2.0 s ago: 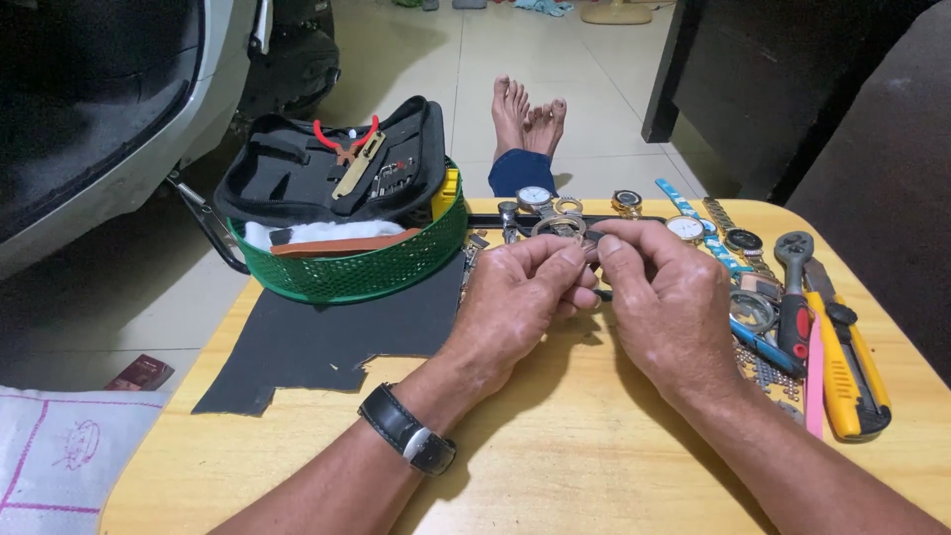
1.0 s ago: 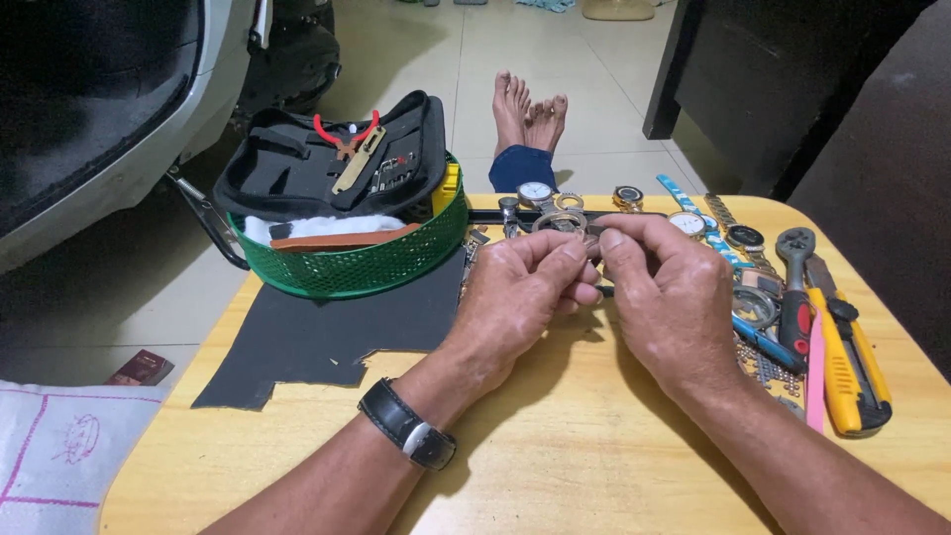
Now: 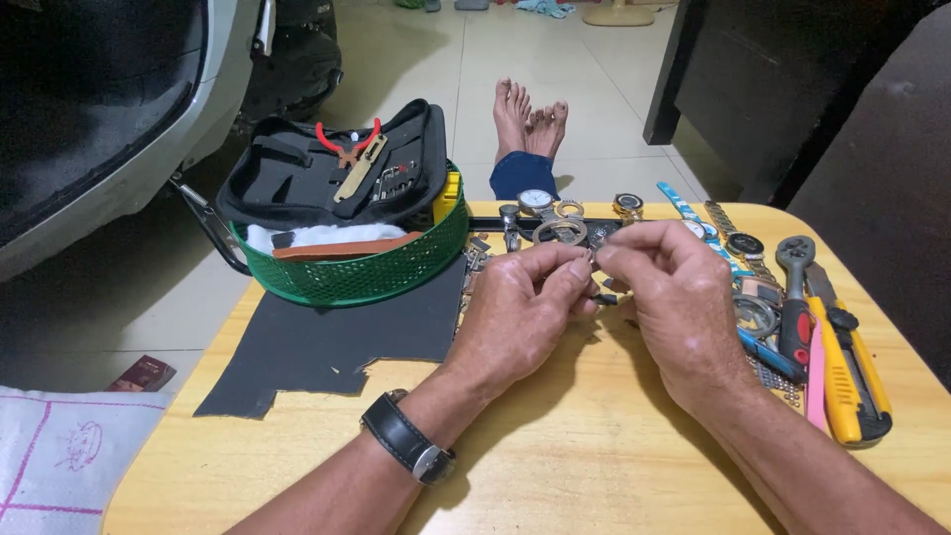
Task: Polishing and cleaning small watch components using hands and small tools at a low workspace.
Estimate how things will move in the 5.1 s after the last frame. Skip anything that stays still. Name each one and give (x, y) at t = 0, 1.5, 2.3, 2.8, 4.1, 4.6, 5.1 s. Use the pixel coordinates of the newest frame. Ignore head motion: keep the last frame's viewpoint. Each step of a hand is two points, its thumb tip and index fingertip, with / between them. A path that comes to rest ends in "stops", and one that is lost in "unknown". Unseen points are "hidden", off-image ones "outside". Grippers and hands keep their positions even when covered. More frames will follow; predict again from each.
right hand: (602, 254)/(602, 244) (602, 252)/(611, 243) (608, 240)/(611, 240) (615, 242)/(608, 253) (616, 237)/(616, 242) stops

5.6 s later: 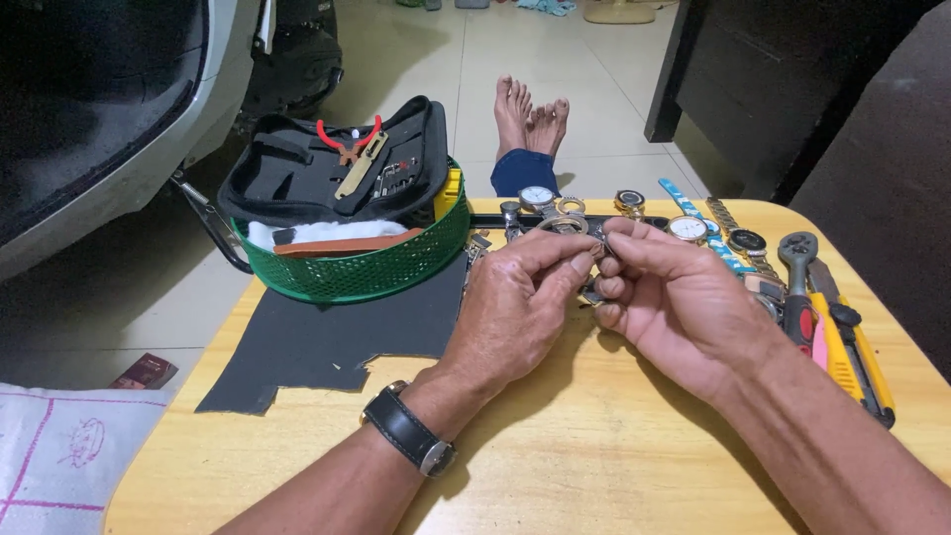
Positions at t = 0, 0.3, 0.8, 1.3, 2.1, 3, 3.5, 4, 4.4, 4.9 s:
right hand: (619, 233)/(606, 221) (619, 234)/(606, 219) (617, 230)/(604, 220) (617, 238)/(602, 227) (604, 238)/(592, 218) (614, 240)/(608, 225) (624, 231)/(627, 218) (632, 232)/(635, 215) (617, 246)/(616, 228) (637, 225)/(632, 216)

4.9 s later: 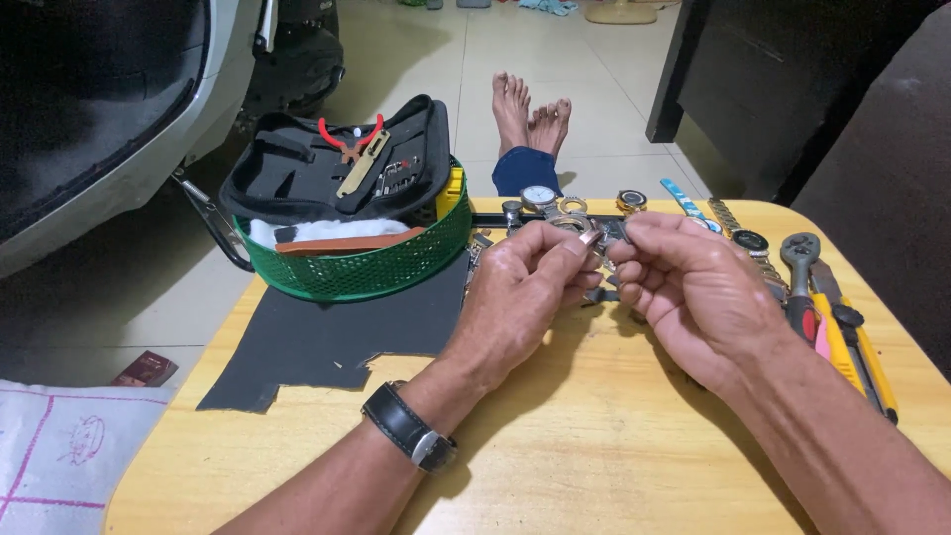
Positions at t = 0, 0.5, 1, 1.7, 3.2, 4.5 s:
small metal watch part: (593, 244) (594, 258) (591, 257) (590, 263) stops
small piece of dark sandpaper: (621, 232) (599, 247) (596, 248) stops
left hand: (580, 248)/(594, 253) (580, 265)/(601, 260) (576, 261)/(600, 254) (567, 263)/(594, 259) (575, 271)/(599, 273) (574, 265)/(598, 266)
right hand: (638, 226)/(634, 217) (610, 238)/(613, 233) (604, 240)/(607, 236) (605, 251)/(607, 242) stops

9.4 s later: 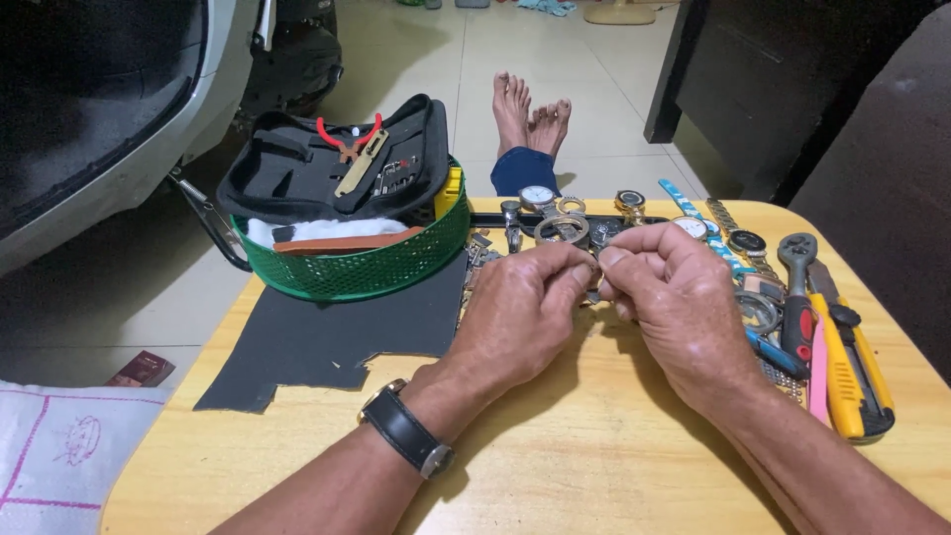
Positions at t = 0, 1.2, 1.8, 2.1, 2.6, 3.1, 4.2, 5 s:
right hand: (611, 258)/(611, 249) (610, 260)/(610, 249) (616, 255)/(615, 247) (607, 262)/(605, 255) (616, 250)/(618, 241) (616, 252)/(615, 243) (624, 246)/(630, 241) (607, 264)/(607, 254)

